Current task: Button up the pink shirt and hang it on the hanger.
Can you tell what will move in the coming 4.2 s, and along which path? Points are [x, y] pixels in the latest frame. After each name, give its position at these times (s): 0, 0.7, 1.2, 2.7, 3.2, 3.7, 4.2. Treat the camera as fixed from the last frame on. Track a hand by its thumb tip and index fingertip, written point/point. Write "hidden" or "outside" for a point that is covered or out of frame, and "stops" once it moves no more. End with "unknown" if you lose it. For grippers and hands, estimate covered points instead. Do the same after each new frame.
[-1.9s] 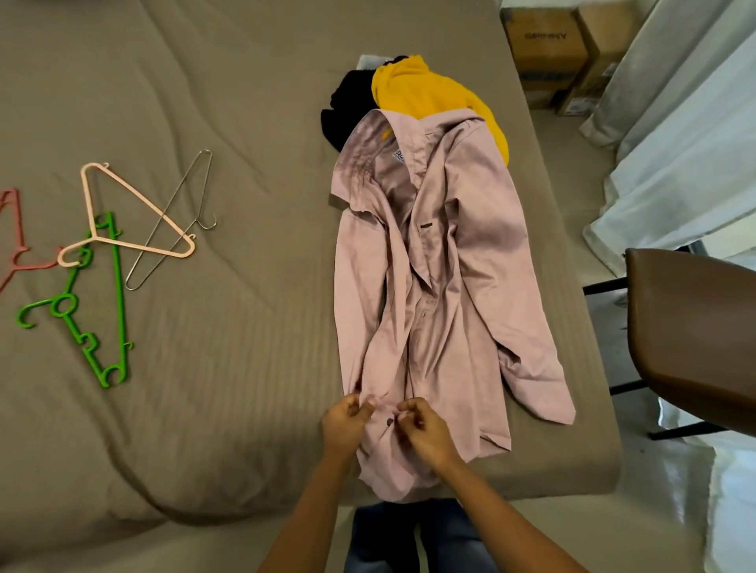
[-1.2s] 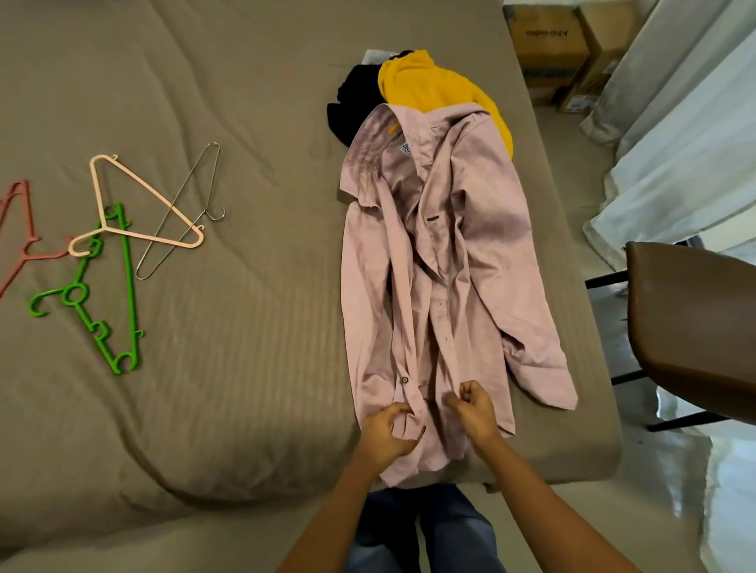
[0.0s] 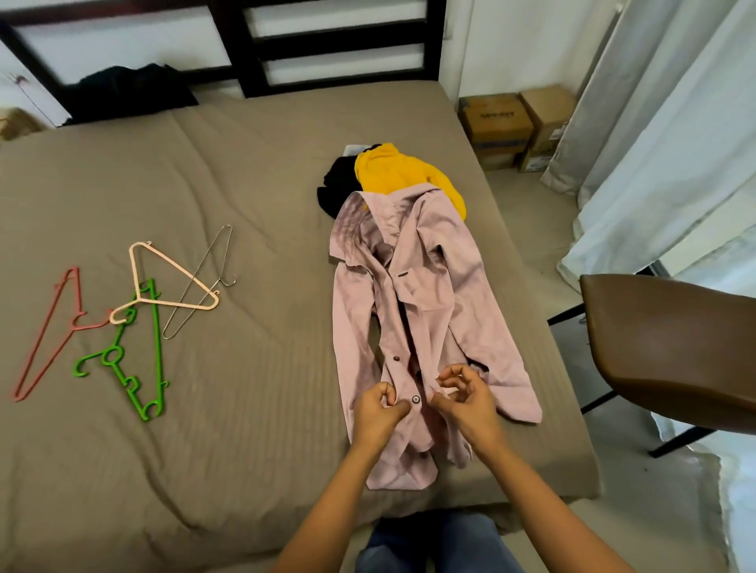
left hand: [406, 406]/[388, 405] [415, 401]/[387, 400] [417, 406]/[382, 399] [398, 397]/[404, 398] [408, 408]/[397, 403] [406, 410]/[388, 409] [404, 408]/[405, 404]
right hand: [430, 400]/[442, 382] [422, 400]/[432, 389] [419, 407]/[426, 397] [411, 404]/[420, 400] [405, 406]/[424, 404] [409, 415]/[419, 408] [409, 418]/[413, 403]

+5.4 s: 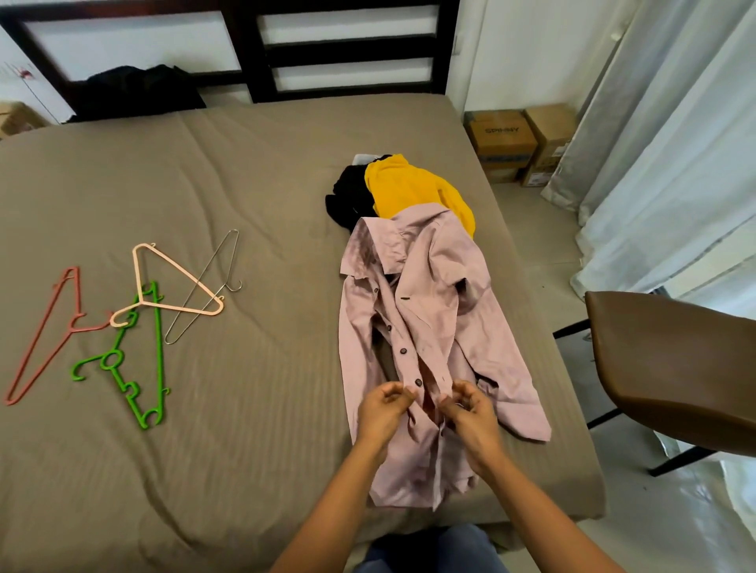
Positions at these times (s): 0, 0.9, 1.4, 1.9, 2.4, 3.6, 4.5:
left hand: [414, 389]/[415, 394] [429, 388]/[425, 402] [429, 390]/[409, 409] [425, 392]/[406, 407] [426, 397]/[404, 405] [416, 405]/[407, 410] [415, 397]/[417, 400]
right hand: [440, 397]/[439, 390] [443, 386]/[438, 385] [442, 384]/[441, 372] [434, 393]/[432, 383] [438, 399]/[434, 391] [431, 403]/[434, 393] [419, 401]/[423, 400]

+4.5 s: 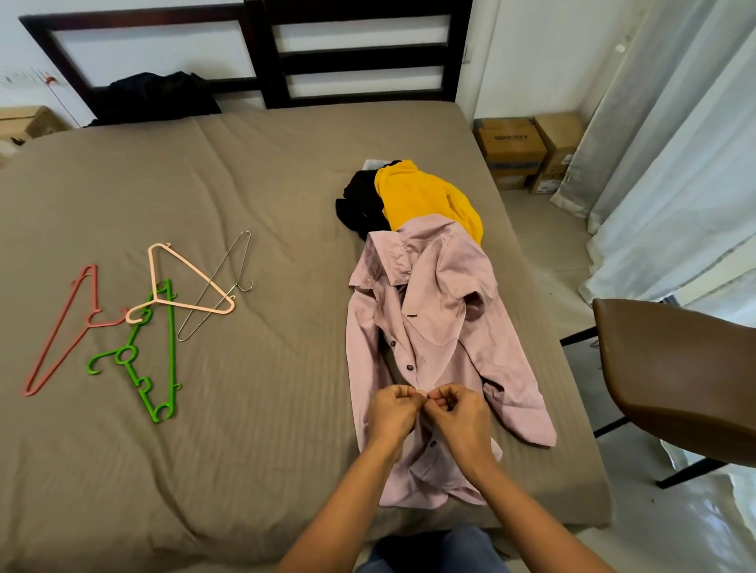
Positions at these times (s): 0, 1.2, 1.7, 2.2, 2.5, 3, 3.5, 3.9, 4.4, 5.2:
left hand: [421, 396]/[423, 399] [421, 400]/[413, 397] [422, 410]/[423, 404] [420, 378]/[421, 375] [416, 381]/[420, 384] [424, 375]/[423, 381] [429, 379]/[424, 383] [429, 382]/[422, 392] [431, 386]/[425, 384] [421, 388]/[422, 385]
right hand: [425, 400]/[429, 399] [431, 412]/[430, 409] [421, 391]/[435, 372] [437, 389]/[450, 378] [472, 387]/[476, 400] [434, 367]/[430, 369] [437, 373]/[433, 375] [438, 373]/[435, 373] [437, 392]/[436, 386] [430, 389]/[431, 387]

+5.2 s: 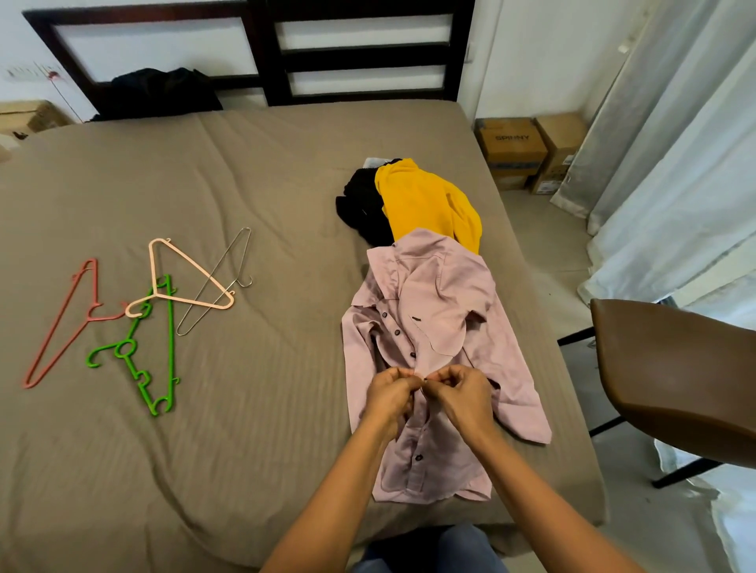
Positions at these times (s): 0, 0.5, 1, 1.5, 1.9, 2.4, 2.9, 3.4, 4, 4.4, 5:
pink button-up shirt: [435, 364] [431, 364] [432, 367] [432, 364] [435, 374] [435, 376] [437, 377] [435, 376] [434, 376] [434, 375] [435, 382]
left hand: [417, 384]/[418, 380] [414, 393]/[410, 384] [410, 384]/[414, 395] [422, 371]/[420, 369] [419, 377]/[418, 377] [425, 373]/[420, 377] [422, 377]/[421, 385] [424, 370]/[425, 376] [422, 385]/[425, 382] [428, 376]/[417, 378] [425, 395]/[411, 391]
right hand: [426, 384]/[426, 383] [421, 397]/[419, 394] [424, 378]/[425, 363] [429, 373]/[437, 372] [461, 369]/[460, 386] [432, 381]/[432, 381] [432, 386]/[427, 379] [424, 377]/[425, 378] [436, 377]/[432, 381] [442, 372]/[436, 379] [424, 377]/[430, 363]

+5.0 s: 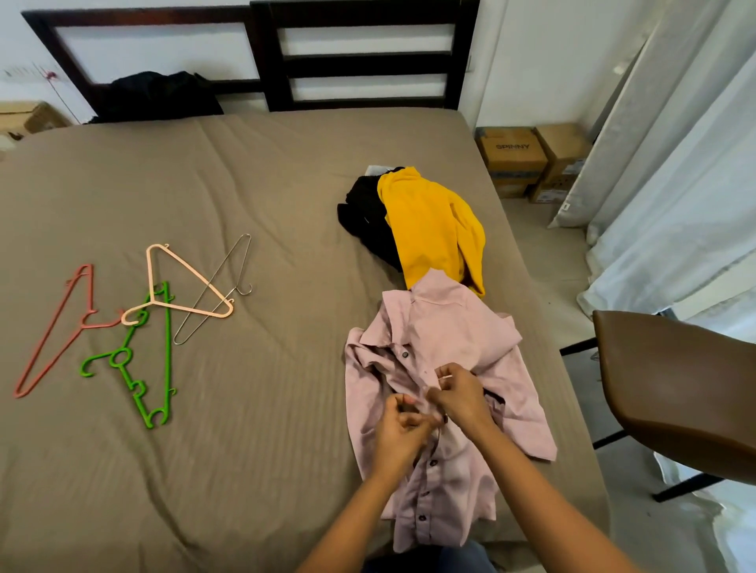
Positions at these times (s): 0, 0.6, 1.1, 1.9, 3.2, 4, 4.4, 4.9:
pink button-up shirt: [442, 399] [442, 407] [439, 410] [440, 415] [441, 414] [440, 413] [440, 414] [424, 377]
left hand: [432, 413]/[417, 409] [427, 400]/[412, 390] [415, 389]/[415, 393] [423, 395]/[411, 387] [429, 415]/[417, 410] [426, 408]/[406, 412] [419, 406]/[402, 396] [336, 393]/[322, 385]
right hand: [431, 394]/[437, 380] [446, 404]/[450, 411] [445, 382]/[444, 393] [433, 395]/[429, 394] [427, 419]/[430, 408] [436, 412]/[431, 410] [435, 404]/[433, 403] [340, 365]/[342, 343]

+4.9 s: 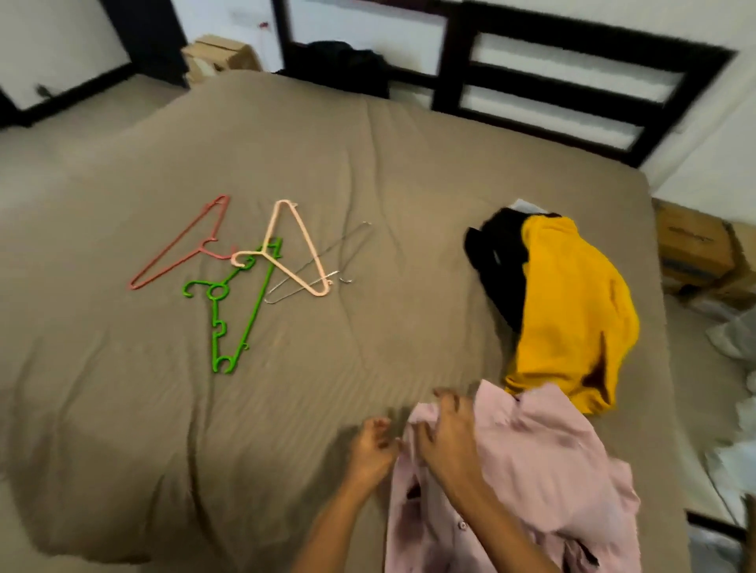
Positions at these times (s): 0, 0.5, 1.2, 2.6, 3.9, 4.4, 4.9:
pink button-up shirt: [514, 484] [487, 448] [455, 404] [520, 552] [526, 562] [501, 552] [477, 537]
green plastic hanger: [237, 302] [230, 304] [174, 319] [651, 487] [595, 487] [574, 502] [535, 489]
left hand: [403, 445]/[392, 428] [234, 368]/[221, 352] [193, 401]/[198, 399] [516, 539]/[498, 544] [571, 396]/[571, 413] [506, 398]/[485, 389] [452, 365]/[456, 369]
right hand: [424, 421]/[435, 395] [267, 361]/[259, 342] [267, 339]/[277, 306] [665, 462]/[645, 461] [598, 448]/[578, 450] [533, 465]/[525, 479] [566, 451]/[561, 464]

